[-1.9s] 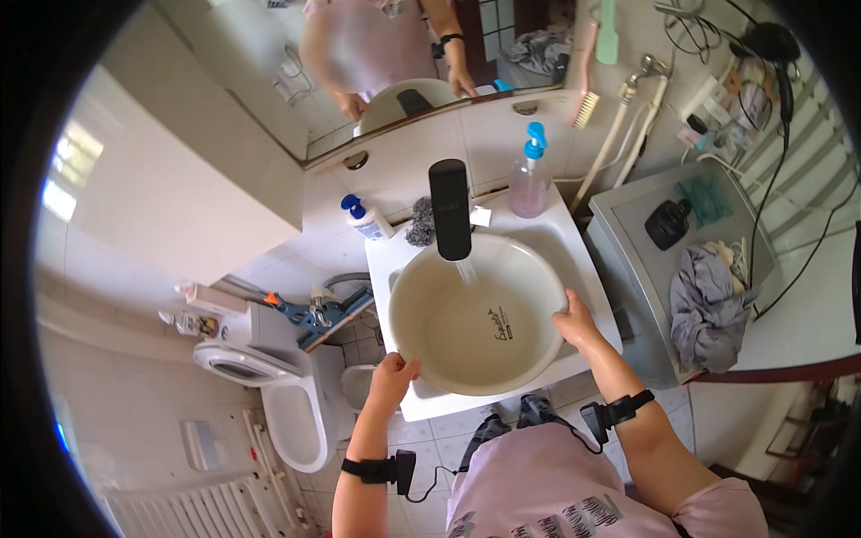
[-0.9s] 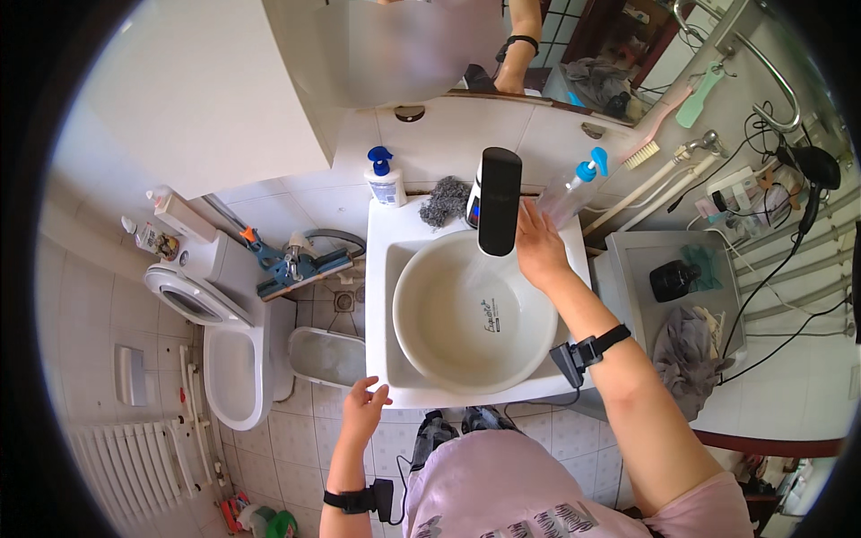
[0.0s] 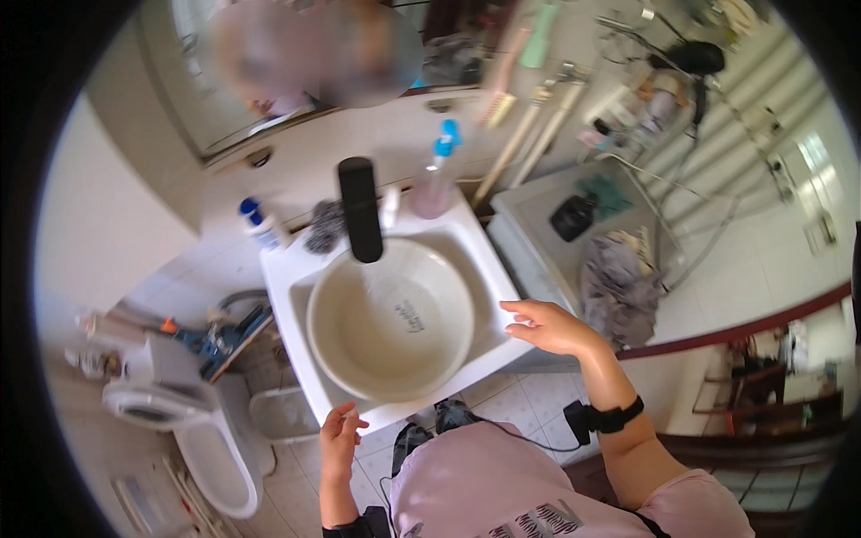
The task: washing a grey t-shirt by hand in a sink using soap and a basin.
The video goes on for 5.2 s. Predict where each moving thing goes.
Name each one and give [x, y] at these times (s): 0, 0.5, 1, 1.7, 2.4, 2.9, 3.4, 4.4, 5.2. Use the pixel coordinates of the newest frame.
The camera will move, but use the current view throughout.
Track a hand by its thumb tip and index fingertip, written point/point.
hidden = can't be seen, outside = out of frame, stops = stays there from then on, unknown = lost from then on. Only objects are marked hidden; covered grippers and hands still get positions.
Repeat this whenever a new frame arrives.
grey t-shirt: [619, 289] [619, 289] [687, 300] [786, 482] [746, 489] [782, 458] [758, 457] [634, 469] [634, 467]
left hand: [356, 414]/[356, 406] [401, 395]/[400, 385] [488, 399]/[479, 377] [647, 440]/[623, 332] [764, 347]/[748, 344] unknown
right hand: [511, 331]/[504, 307] [659, 309]/[676, 303] [732, 273]/[728, 260] unknown

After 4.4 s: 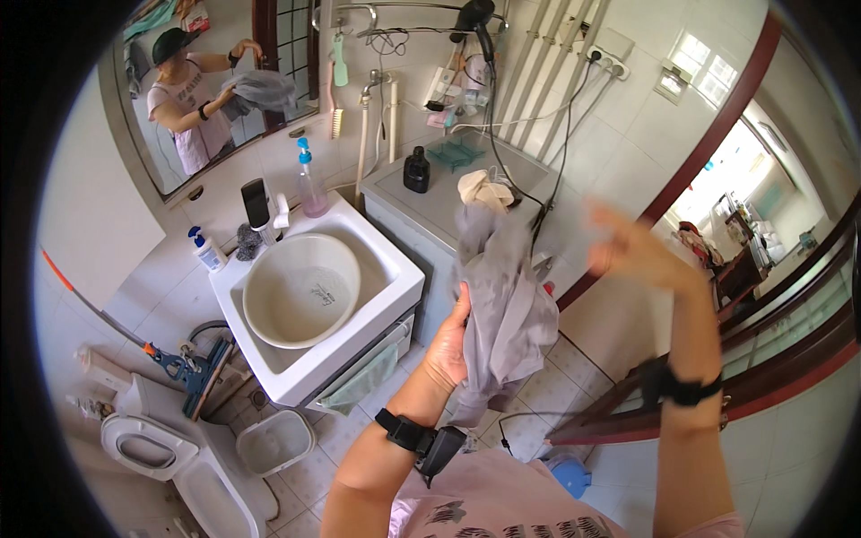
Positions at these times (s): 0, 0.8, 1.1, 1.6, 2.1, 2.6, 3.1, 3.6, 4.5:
grey t-shirt: [503, 312] [511, 318] [493, 331] [491, 323] [545, 300] [498, 295] [494, 375] [480, 391] [470, 387]
left hand: [466, 283]/[512, 289] [451, 304]/[494, 302] [450, 312]/[483, 302] [473, 334]/[500, 324] [440, 367]/[427, 372] [507, 316]/[510, 319] [537, 393]/[543, 394] [499, 422]/[501, 419] [495, 429]/[511, 414]
right hand: [591, 259]/[586, 204] [574, 264]/[555, 263] [546, 293]/[560, 292] [567, 286]/[546, 278] [639, 240]/[608, 222] [523, 236]/[494, 241] [455, 261]/[454, 261] [449, 274]/[451, 266] [446, 213]/[457, 177]

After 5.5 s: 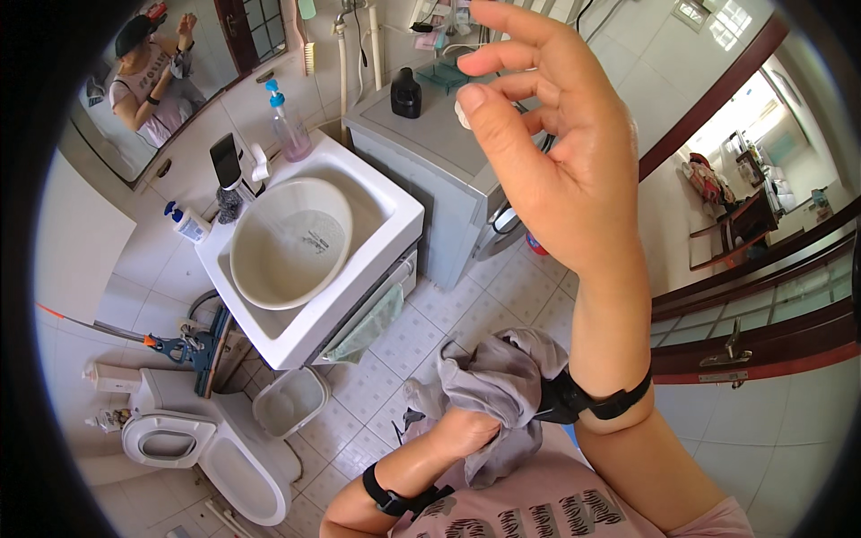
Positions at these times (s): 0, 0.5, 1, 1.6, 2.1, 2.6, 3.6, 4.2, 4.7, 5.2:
grey t-shirt: [495, 393] [486, 401] [472, 417] [395, 399] [361, 320] [381, 433] [368, 458] [413, 326] [369, 291] [188, 193]
left hand: [517, 393]/[525, 374] [509, 388]/[517, 367] [488, 380]/[502, 371] [365, 355]/[398, 345] [316, 349]/[330, 324] [200, 340]/[240, 311] [159, 348]/[184, 310] [344, 356]/[359, 304] [286, 323]/[273, 276] unknown
right hand: [474, 88]/[499, 13] [494, 103]/[521, 24] [246, 293]/[203, 249] [315, 357]/[246, 286] [403, 280]/[394, 261] [387, 461]/[356, 430] [362, 478]/[341, 443] [453, 296]/[414, 292] [510, 195]/[452, 193] outside

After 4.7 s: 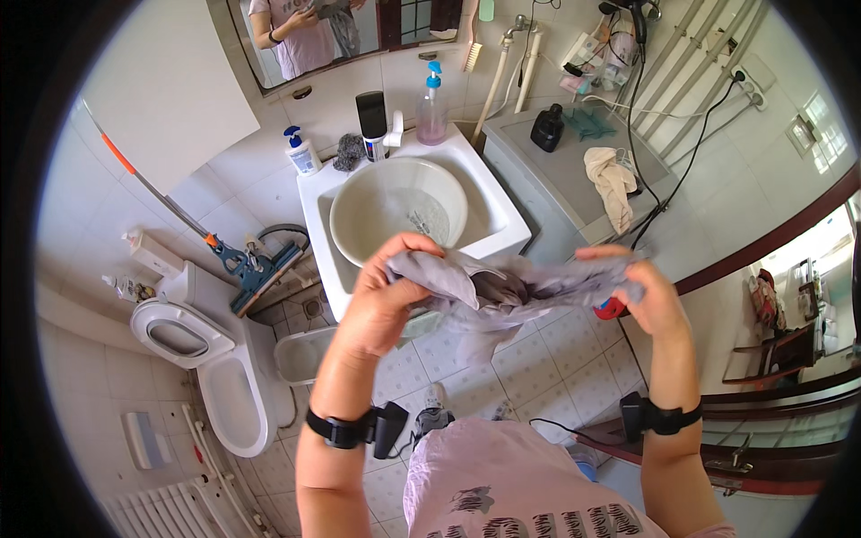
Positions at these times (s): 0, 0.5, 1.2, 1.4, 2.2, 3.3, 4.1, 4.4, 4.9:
grey t-shirt: [509, 289] [412, 127] [180, 229] [199, 231] [364, 104] [413, 253] [404, 250] [404, 239] [397, 195]
left hand: [421, 285]/[430, 239] outside unknown
right hand: [640, 258]/[595, 238] [629, 28]/outside [412, 158]/[408, 130] [400, 145]/[399, 118] [420, 131]/[399, 129] [433, 272]/[408, 238] [407, 234]/[398, 224] [395, 221]/[394, 219] [428, 138]/[426, 137]

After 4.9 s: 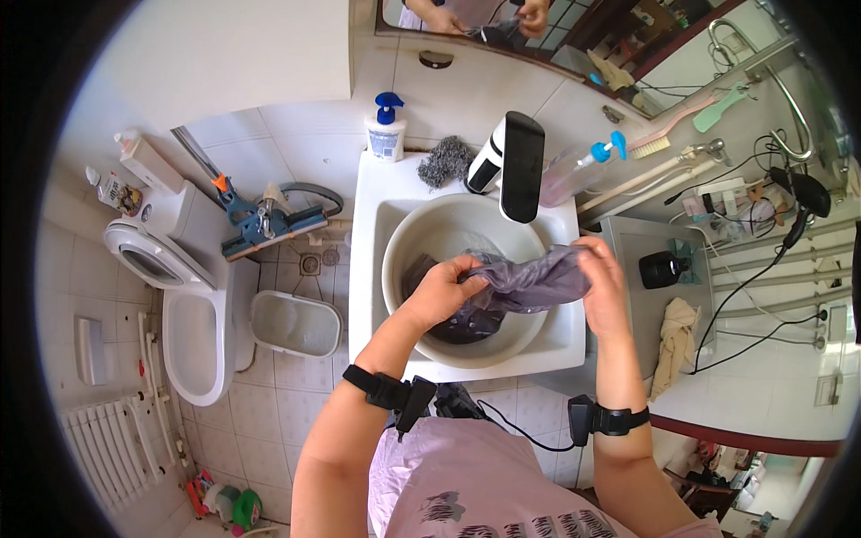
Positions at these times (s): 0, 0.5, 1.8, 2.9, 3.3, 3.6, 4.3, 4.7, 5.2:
grey t-shirt: [498, 285] [508, 285] [530, 281] [521, 297] [541, 269] [555, 272] [499, 286] [502, 276] [501, 278]
left hand: [488, 283]/[487, 277] [511, 285]/[509, 264] [466, 235]/[454, 233] [510, 271]/[525, 281] [504, 298]/[551, 313] [484, 259]/[558, 253] [453, 262]/[496, 252] [468, 254]/[511, 243] [469, 252]/[517, 247]
right hand: [581, 255]/[574, 242] [566, 265]/[547, 255] [603, 272]/[592, 259] [561, 271]/[554, 263] [614, 259]/[594, 221] [628, 291]/[608, 241] [621, 138]/[607, 145] [613, 130]/[599, 132] [610, 189]/[588, 190]

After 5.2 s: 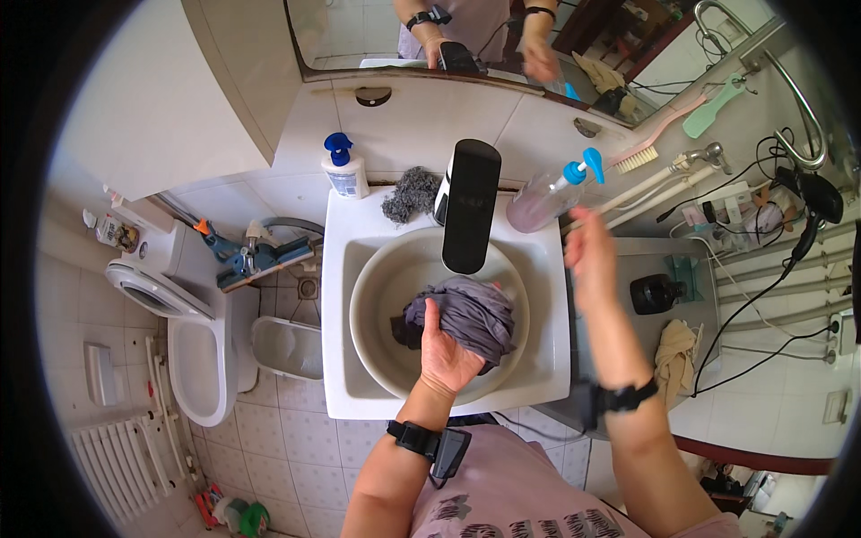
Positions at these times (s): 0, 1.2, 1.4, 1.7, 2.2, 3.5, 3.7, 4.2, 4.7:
grey t-shirt: [464, 320] [462, 323] [459, 323] [429, 336] [441, 325] [457, 331] [453, 330] [443, 327] [457, 336]
left hand: [429, 295]/[483, 285] [431, 311]/[474, 300] [429, 315]/[473, 304] [431, 318]/[463, 320] [449, 316]/[468, 314] [423, 313]/[466, 302] unknown
right hand: [585, 215]/[563, 216] [479, 308]/[484, 282] [487, 314]/[484, 302] [443, 372]/[454, 348] [460, 315]/[466, 323] [594, 140]/[579, 152] [604, 140]/[584, 157] [443, 346]/[459, 298] [466, 297]/[470, 273]

